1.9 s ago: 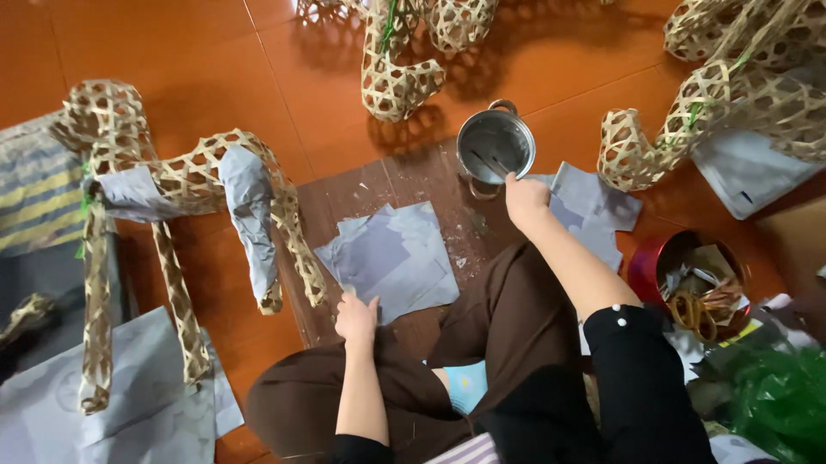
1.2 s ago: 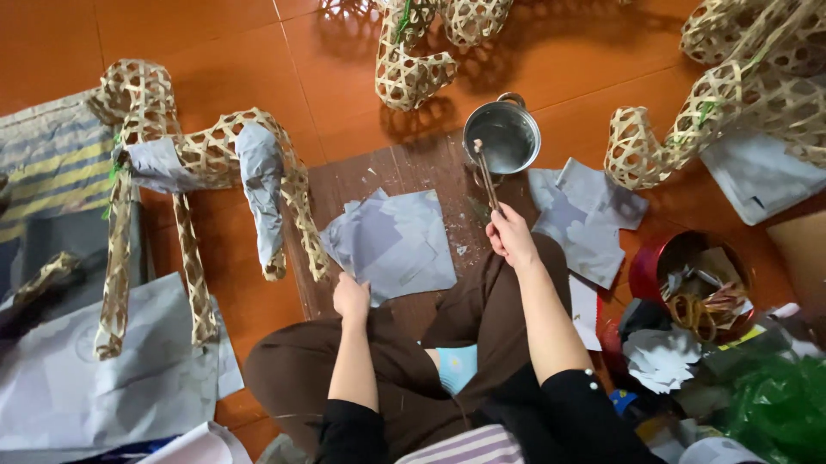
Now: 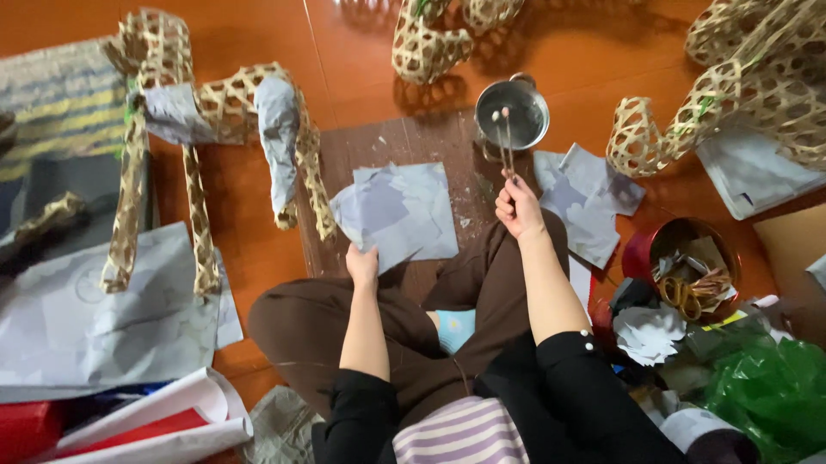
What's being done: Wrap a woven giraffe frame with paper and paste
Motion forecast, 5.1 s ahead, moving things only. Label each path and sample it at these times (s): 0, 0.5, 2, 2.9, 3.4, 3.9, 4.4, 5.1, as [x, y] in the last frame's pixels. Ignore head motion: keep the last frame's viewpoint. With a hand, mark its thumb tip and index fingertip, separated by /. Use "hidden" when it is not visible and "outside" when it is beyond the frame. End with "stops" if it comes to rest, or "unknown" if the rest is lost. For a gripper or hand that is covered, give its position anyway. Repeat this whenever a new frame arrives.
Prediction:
pair of wooden paste sticks: [505, 144] [501, 150] [426, 251] [434, 191] [365, 184] [408, 259] [415, 245] [533, 139]
grey-blue patterned paper sheet: [383, 213] [387, 207] [390, 204] [386, 202] [388, 201] [394, 201] [399, 203] [411, 202]
left hand: [378, 248]/[363, 242] [377, 241]/[360, 230] [376, 243]/[374, 242] [377, 239]/[374, 235] [374, 239]/[370, 238] [373, 231]/[375, 233] [375, 234]/[377, 236] [391, 234]/[392, 234]
right hand: [505, 180]/[501, 173] [503, 179]/[499, 172] [453, 277]/[450, 267] [450, 233]/[441, 216] [397, 213]/[386, 191] [447, 293]/[429, 267] [448, 272]/[439, 258] [534, 158]/[543, 154]

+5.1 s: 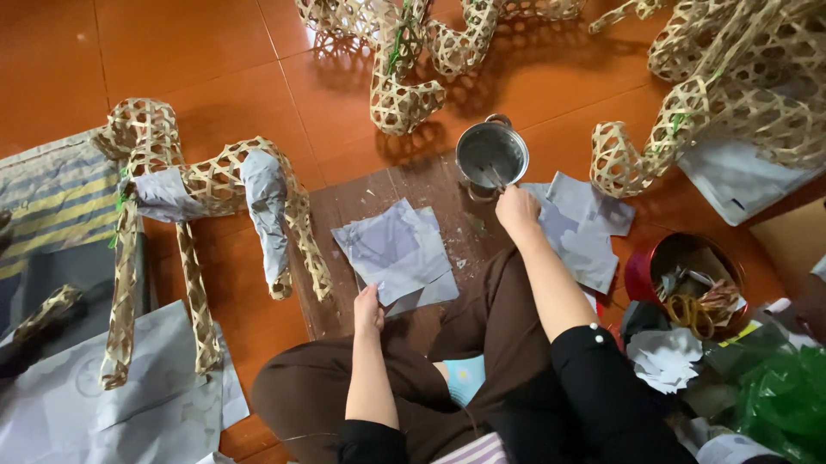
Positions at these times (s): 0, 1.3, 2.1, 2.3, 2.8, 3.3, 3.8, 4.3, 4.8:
woven bamboo giraffe frame, partly papered: [213, 184] [268, 159] [242, 182] [251, 202] [232, 197] [265, 189] [268, 195] [276, 192] [281, 195]
pair of wooden paste sticks: [497, 178] [479, 185] stops
grey-blue patterned paper sheet: [390, 250] [407, 277] [358, 329] [319, 307] [268, 280] [287, 270] [287, 284] [288, 276] [275, 277]
left hand: [374, 284]/[375, 284] [337, 224]/[336, 206] [281, 271]/[295, 270] [320, 286]/[327, 294] [182, 266]/[177, 255] [242, 240]/[224, 229] [238, 244]/[235, 229] [236, 243]/[234, 227] [237, 252]/[220, 250]
right hand: [500, 197]/[509, 191] [433, 260]/[425, 260] [372, 286]/[367, 290] [290, 251]/[280, 252] [230, 239]/[237, 234] [237, 232]/[232, 223] [258, 272]/[249, 243] [262, 264]/[269, 256] [255, 253]/[265, 259]

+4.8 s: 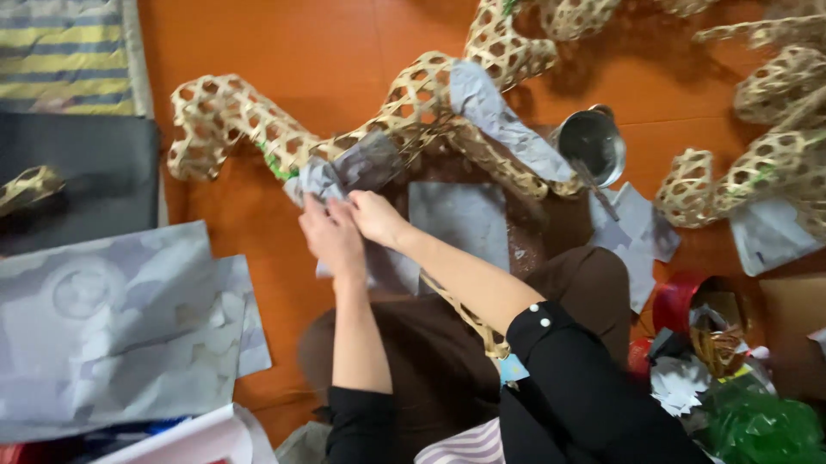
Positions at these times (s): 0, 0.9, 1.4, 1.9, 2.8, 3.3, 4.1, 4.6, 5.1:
woven bamboo giraffe frame, partly papered: [394, 142] [389, 145] [395, 144] [394, 152] [401, 149] [388, 153] [392, 159] stops
grey-blue patterned paper sheet: [361, 238] [352, 212] [360, 223] [362, 220] [370, 216] [343, 211] [341, 219] [354, 232] [347, 225]
left hand: [325, 199]/[301, 189] [339, 201]/[299, 186] [347, 198]/[307, 184] [343, 198]/[297, 185] [347, 198]/[297, 193] [330, 227]/[332, 211] [354, 221]/[326, 221] [324, 193]/[343, 207] [355, 204]/[352, 207]
right hand: [343, 203]/[348, 211] [329, 202]/[323, 184] [314, 168]/[322, 162] [400, 175]/[396, 205] [386, 205]/[377, 199] [339, 232]/[322, 209] [374, 267]/[368, 257] [382, 263]/[375, 261] [432, 326]/[422, 300]

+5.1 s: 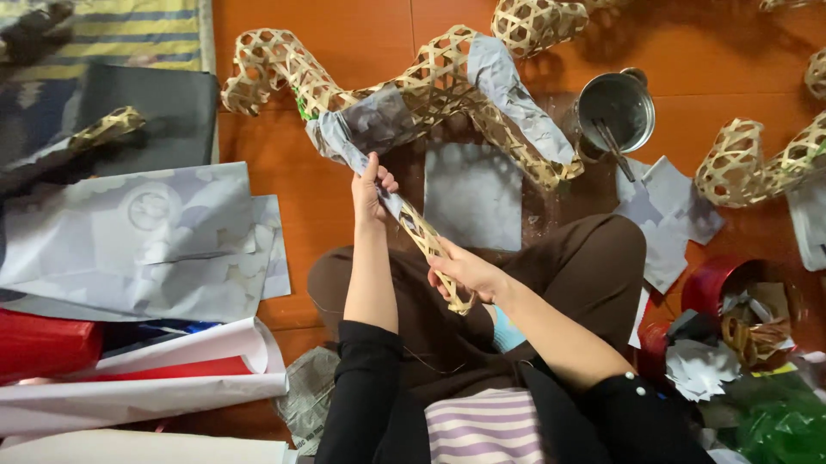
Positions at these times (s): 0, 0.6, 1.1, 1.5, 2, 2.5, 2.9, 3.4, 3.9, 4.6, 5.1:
woven bamboo giraffe frame, partly papered: [407, 110] [405, 105] [394, 60] outside [263, 112] [249, 100] stops
pair of wooden paste sticks: [616, 151] [616, 151] [616, 151] [616, 151] [616, 151] [616, 151] [609, 141] [594, 152] [590, 142] [577, 145] [582, 141]
grey-blue patterned paper sheet: [368, 174] [366, 162] [336, 89] outside [363, 141] [354, 144] stops
grey-blue patterned paper sheet: [472, 196] [472, 196] [472, 196] [472, 196] [472, 196] [472, 196] [466, 202] [464, 202] [454, 186] stops
left hand: [374, 152]/[373, 158] [355, 152]/[370, 154] [376, 171]/[359, 167] [337, 181]/[323, 136] [358, 159]/[367, 152] [441, 209]/[425, 196] [429, 236]/[408, 222] [422, 229]/[410, 225] [412, 217]/[406, 216] [419, 218]/[408, 213] [423, 216]/[413, 212]
right hand: [428, 258]/[425, 241] [442, 274]/[446, 236] [423, 200]/[423, 165] [504, 199]/[489, 175] [492, 250]/[489, 243] [552, 187]/[551, 171] [608, 166]/[609, 156] [588, 186]/[579, 181] [586, 179]/[575, 175] stops

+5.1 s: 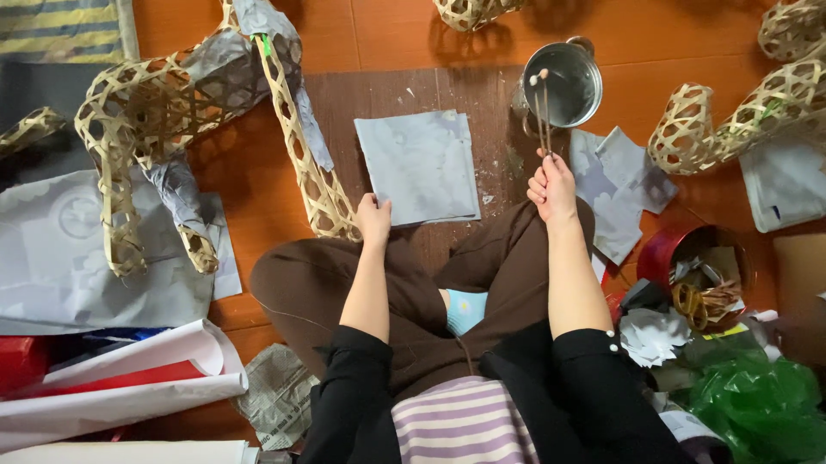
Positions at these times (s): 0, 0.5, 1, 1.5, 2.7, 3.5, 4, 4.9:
pair of wooden paste sticks: [543, 113] [435, 196] [410, 152] [398, 128] [450, 147] [490, 185] [544, 107] [515, 123]
grey-blue patterned paper sheet: [417, 168] [411, 160] [405, 147] [408, 154] [407, 145] [415, 148] [430, 156] [423, 161]
right hand: [546, 155]/[539, 151] [474, 232]/[460, 211] [442, 202]/[429, 172] [420, 185]/[416, 160] [467, 196]/[467, 176] [510, 220]/[510, 218] [558, 132]/[555, 124] [522, 172]/[516, 164]

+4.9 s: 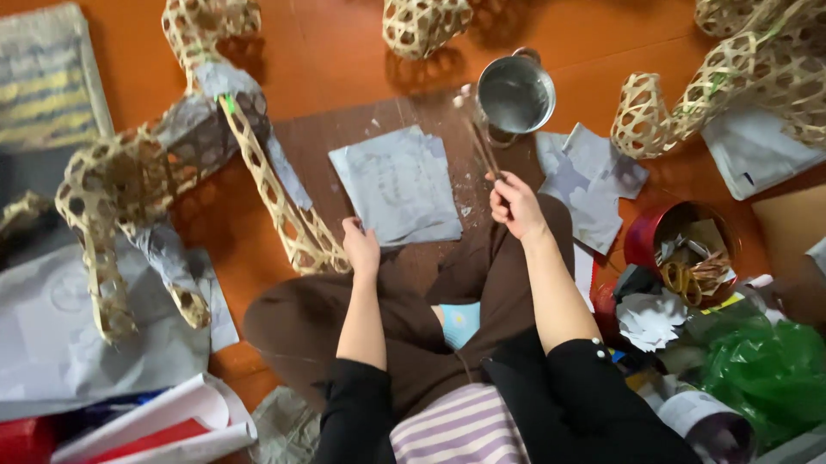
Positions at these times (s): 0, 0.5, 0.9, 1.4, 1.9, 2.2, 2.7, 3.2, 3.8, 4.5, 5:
woven bamboo giraffe frame, partly papered: [168, 148] [168, 148] [168, 148] [168, 148] [168, 148] [168, 148] [168, 148] [168, 148] [168, 148] [168, 148] [180, 159]
pair of wooden paste sticks: [479, 137] [389, 209] [392, 158] [468, 114] [515, 107] [515, 107] [515, 107] [515, 107] [522, 108] [530, 139] [530, 139]
grey-blue patterned paper sheet: [394, 187] [392, 188] [389, 187] [395, 188] [392, 186] [395, 185] [395, 183] [391, 184] [400, 186] [392, 187] [378, 197]
left hand: [369, 231]/[358, 222] [375, 237]/[363, 230] [372, 238]/[363, 232] [372, 239]/[364, 232] [369, 237]/[360, 231] [371, 233]/[361, 228] [371, 232]/[362, 227] [373, 234]/[363, 228] [377, 231]/[366, 224] [381, 217]/[367, 210] [302, 217]/[311, 211]
right hand: [494, 181]/[486, 174] [436, 226]/[420, 214] [421, 201]/[410, 182] [485, 161]/[485, 153] [483, 144]/[480, 141] [453, 161]/[450, 150] [456, 138]/[458, 111] [416, 178]/[407, 168] [514, 164]/[526, 136] [438, 216]/[443, 199] [425, 177]/[413, 177]

